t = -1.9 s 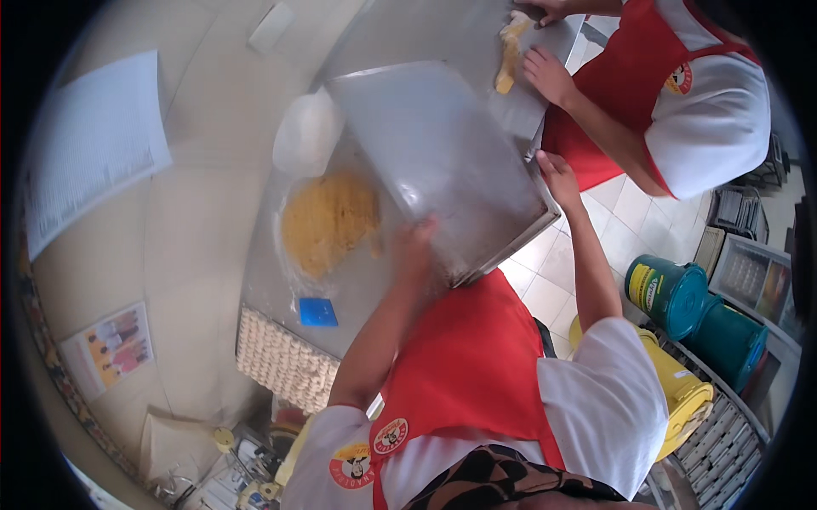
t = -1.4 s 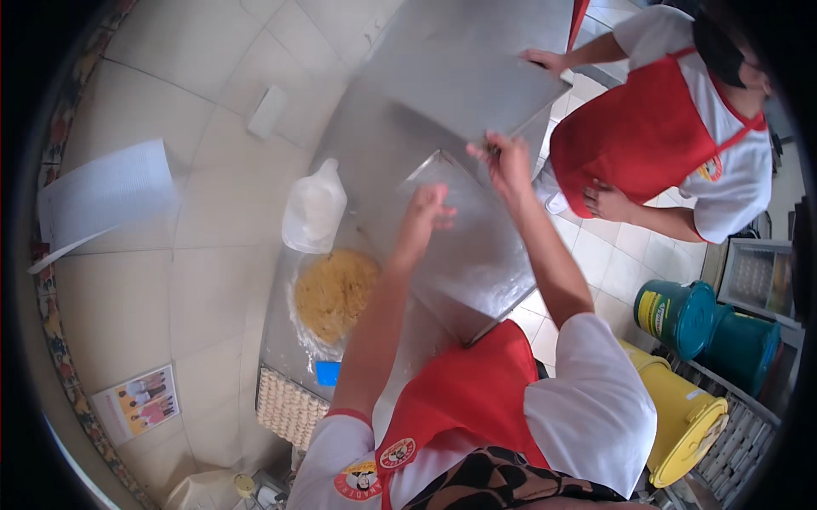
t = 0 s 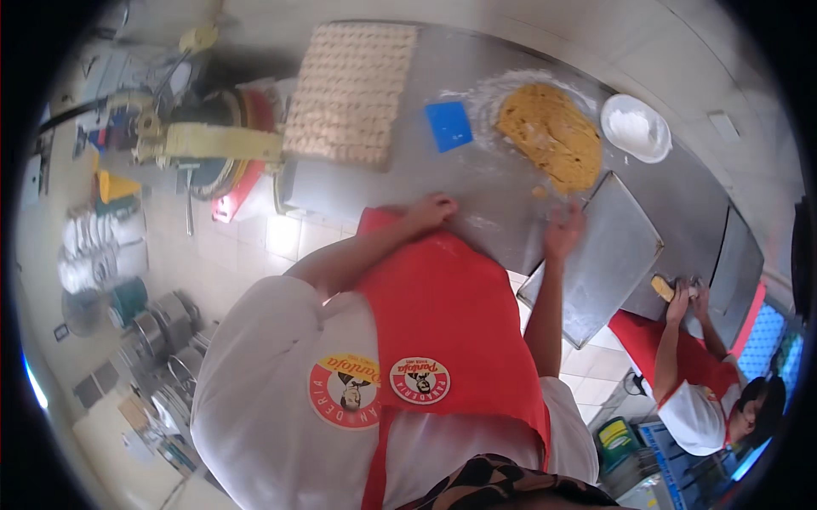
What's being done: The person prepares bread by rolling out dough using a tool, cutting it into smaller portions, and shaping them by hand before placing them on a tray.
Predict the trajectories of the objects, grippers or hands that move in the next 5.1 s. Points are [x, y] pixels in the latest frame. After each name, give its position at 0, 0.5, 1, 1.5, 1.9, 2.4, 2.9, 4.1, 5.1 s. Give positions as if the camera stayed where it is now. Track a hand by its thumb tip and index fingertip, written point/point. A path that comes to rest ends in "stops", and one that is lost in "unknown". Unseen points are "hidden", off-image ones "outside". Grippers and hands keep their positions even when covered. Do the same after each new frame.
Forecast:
empty metal baking tray: [597, 259] [607, 243] [607, 243] [607, 243] [607, 243] [607, 243] [607, 243] [607, 243] [602, 262]
bunch of pale dough pieces: [368, 38] [368, 38] [368, 38] [361, 56] [363, 57] [363, 52] [367, 52] [675, 180] [685, 202]
left hand: [455, 212]/[454, 212] [343, 222]/[355, 222] [315, 106]/[314, 105] [327, 55]/[313, 28] [332, 58]/[315, 29] [347, 60]/[337, 28] [363, 49]/[361, 21] [688, 186]/[687, 148] [400, 248]/[402, 247]
right hand: [555, 209]/[571, 202] [380, 219]/[380, 208] [443, 146]/[454, 141] [398, 59]/[420, 27] [396, 58]/[413, 28] [377, 52]/[387, 23] [377, 52]/[385, 24] [689, 194]/[691, 163] [558, 236]/[583, 233]

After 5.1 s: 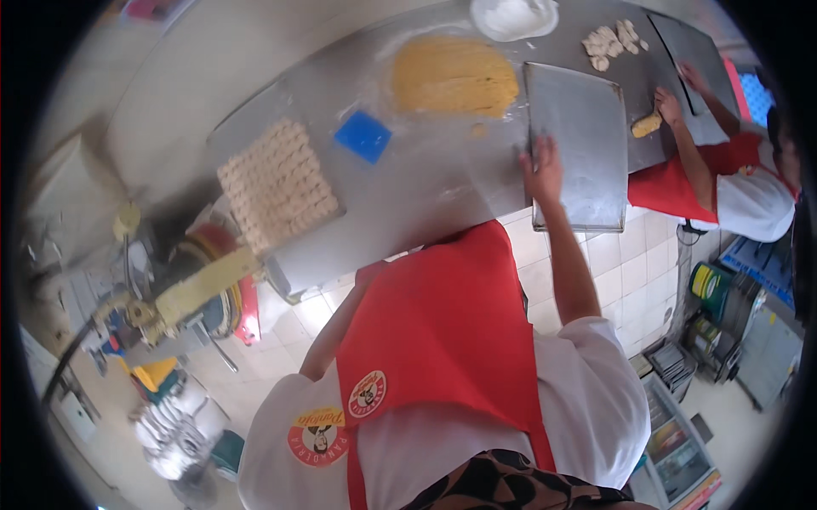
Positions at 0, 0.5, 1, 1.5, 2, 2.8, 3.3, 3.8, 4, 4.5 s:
blue plastic dough scraper: [363, 135] [363, 135] [363, 135] [363, 135] [363, 135] [363, 135] [359, 99] [374, 108] [381, 111] [430, 80]
floured portion of yellow dough: hidden hidden hidden hidden hidden hidden hidden [413, 87] [388, 119] [421, 105]
left hand: [401, 265]/[404, 261] [347, 286]/[350, 285] [378, 254]/[383, 250] [383, 296]/[386, 298] [371, 255]/[367, 249] [382, 234]/[372, 214] [379, 239]/[367, 218] [382, 239]/[370, 218] [383, 225]/[366, 205] [430, 120]/[410, 85]
right hand: [522, 155]/[541, 135] [474, 127]/[477, 117] [433, 99]/[432, 87] [488, 22]/[493, 20] [444, 101]/[443, 97] [421, 188]/[418, 166] [365, 99]/[367, 76] [414, 66]/[411, 59] [403, 110]/[396, 105] [437, 93]/[441, 88]

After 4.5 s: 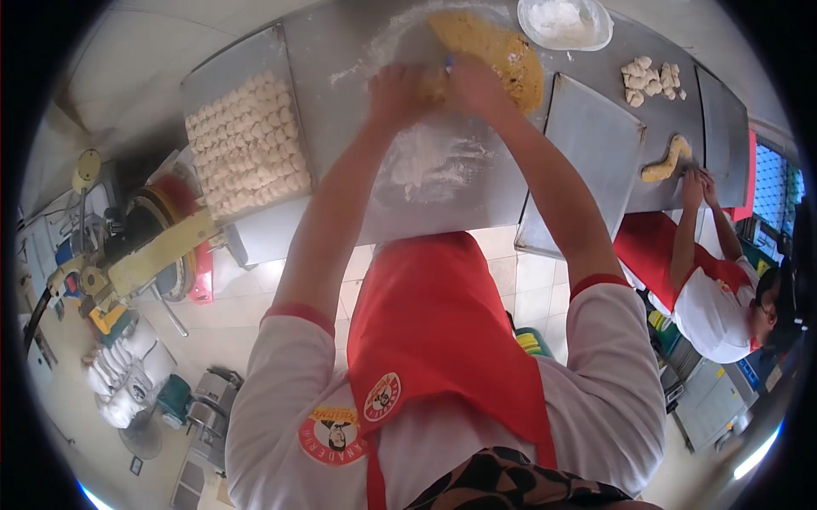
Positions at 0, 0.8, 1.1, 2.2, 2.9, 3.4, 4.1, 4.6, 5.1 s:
blue plastic dough scraper: [449, 64] [440, 128] [469, 113] [422, 143] [450, 124] [463, 158] [451, 210] [350, 133] [397, 24]
floured portion of yellow dough: [430, 87] [421, 155] [400, 128] [398, 153] [402, 159] [414, 142] [395, 157] [392, 154] [388, 151]
left hand: [436, 106]/[424, 63] [412, 136]/[399, 115] [392, 96]/[389, 89] [396, 116]/[392, 98] [396, 125]/[389, 113] [443, 112]/[433, 91] [397, 118]/[384, 95] [349, 129]/[343, 114] [374, 114]/[361, 101]
right hand: [452, 79]/[458, 74] [439, 135]/[448, 133] [479, 112]/[493, 105] [430, 152]/[440, 144] [455, 122]/[464, 117] [467, 149]/[477, 147] [455, 196]/[462, 192] [362, 149]/[368, 136] [401, 44]/[403, 36]

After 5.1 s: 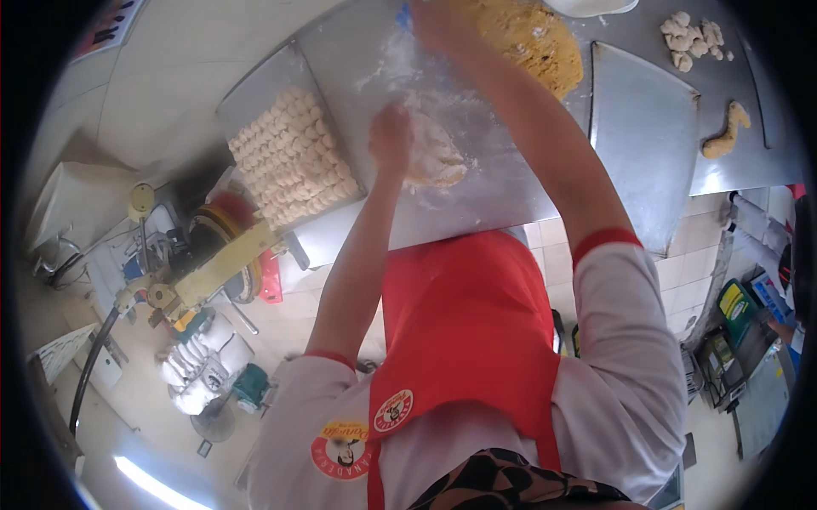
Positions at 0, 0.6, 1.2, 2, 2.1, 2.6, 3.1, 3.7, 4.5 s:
blue plastic dough scraper: [406, 17] [430, 164] [493, 67] [514, 49] stops
floured portion of yellow dough: [428, 150] [434, 197] [425, 147] [426, 135] [438, 146] [457, 169] [450, 149] [450, 154] [454, 196]
left hand: [404, 116]/[390, 104] [434, 205]/[430, 186] [461, 151]/[451, 117] [430, 161]/[422, 108] [438, 167]/[424, 117] [464, 191]/[461, 152] [443, 161]/[429, 127] [458, 151]/[440, 120] [427, 221]/[411, 194]
right hand: [414, 38]/[414, 29] [451, 139]/[452, 125] [515, 19]/outside [447, 140]/[446, 106] [452, 149]/[446, 113] [482, 177]/[476, 150] [472, 153]/[463, 121] [488, 136]/[484, 99] [490, 196]/[474, 169]

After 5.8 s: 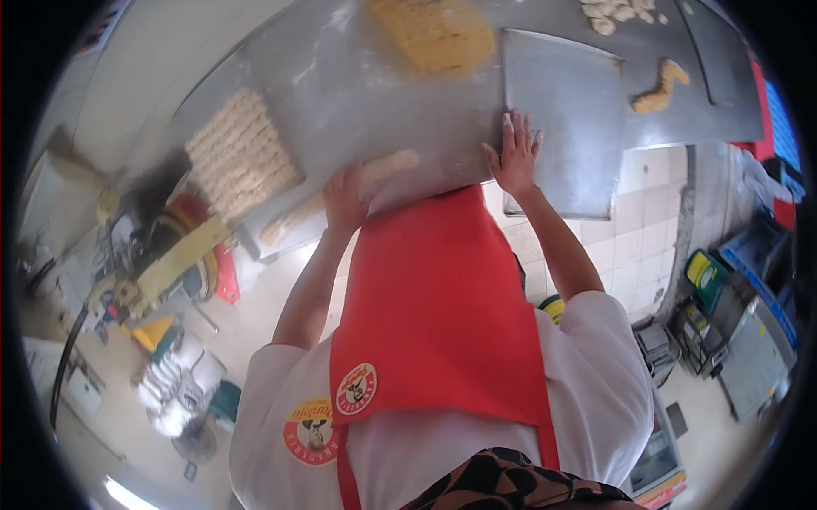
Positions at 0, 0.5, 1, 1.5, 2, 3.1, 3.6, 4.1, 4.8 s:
floured portion of yellow dough: [337, 194] [349, 180] [332, 151] [346, 142] [338, 173] [323, 193] stops
small ball of yellow filling: hidden hidden hidden hidden hidden [392, 126] [432, 131] [369, 136] [367, 145]
single pale dough piece: hidden hidden hidden hidden hidden hidden [248, 179] [345, 137] [361, 145]
left hand: [374, 193]/[359, 165] [361, 192]/[353, 166] [335, 141]/[316, 119] [362, 113]/[337, 92] [342, 188]/[326, 169] [379, 135]/[372, 129] [258, 168]/[246, 168] [339, 136]/[341, 126] [344, 133]/[360, 127]
right hand: [483, 147]/[500, 118] [416, 174]/[399, 151] [359, 102]/[353, 74] [376, 108]/[377, 79] [394, 146]/[385, 130] [393, 120]/[393, 116] [425, 113]/[422, 119] [343, 146]/[349, 131] [368, 146]/[361, 118]

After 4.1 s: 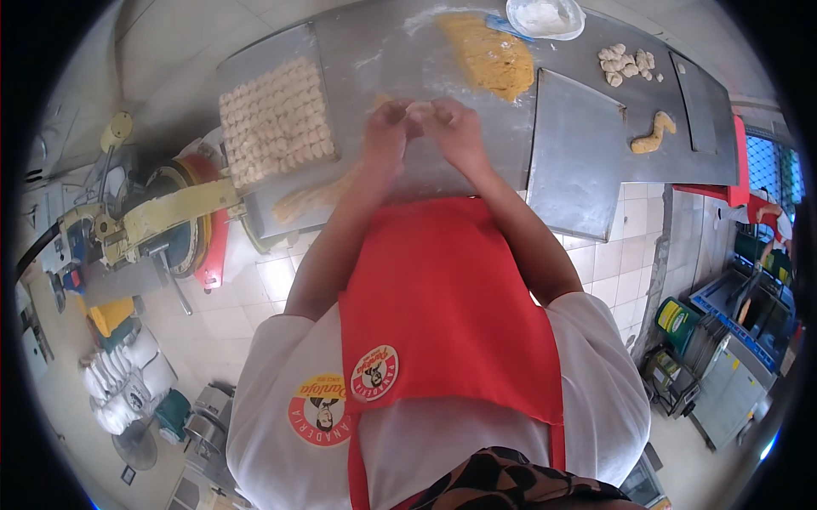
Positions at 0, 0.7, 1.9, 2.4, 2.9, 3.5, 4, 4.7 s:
small ball of yellow filling: [443, 116] [440, 122] [469, 133] [483, 149] hidden hidden hidden hidden
single pale dough piece: [419, 112] [435, 121] [464, 133] [480, 149] [486, 144] [476, 136] [469, 144] hidden
left hand: [414, 110]/[414, 104] [421, 108]/[431, 110] [459, 134]/[457, 128] [473, 144]/[472, 136] [478, 145]/[484, 138] [472, 138]/[471, 131] [462, 158]/[459, 139] [461, 163]/[462, 153]
right hand: [419, 116]/[424, 109] [446, 121]/[449, 95] [467, 128]/[467, 124] [478, 151]/[479, 140] [491, 146]/[490, 139] [480, 137]/[482, 133] [468, 104]/[470, 95] [468, 109]/[471, 97]

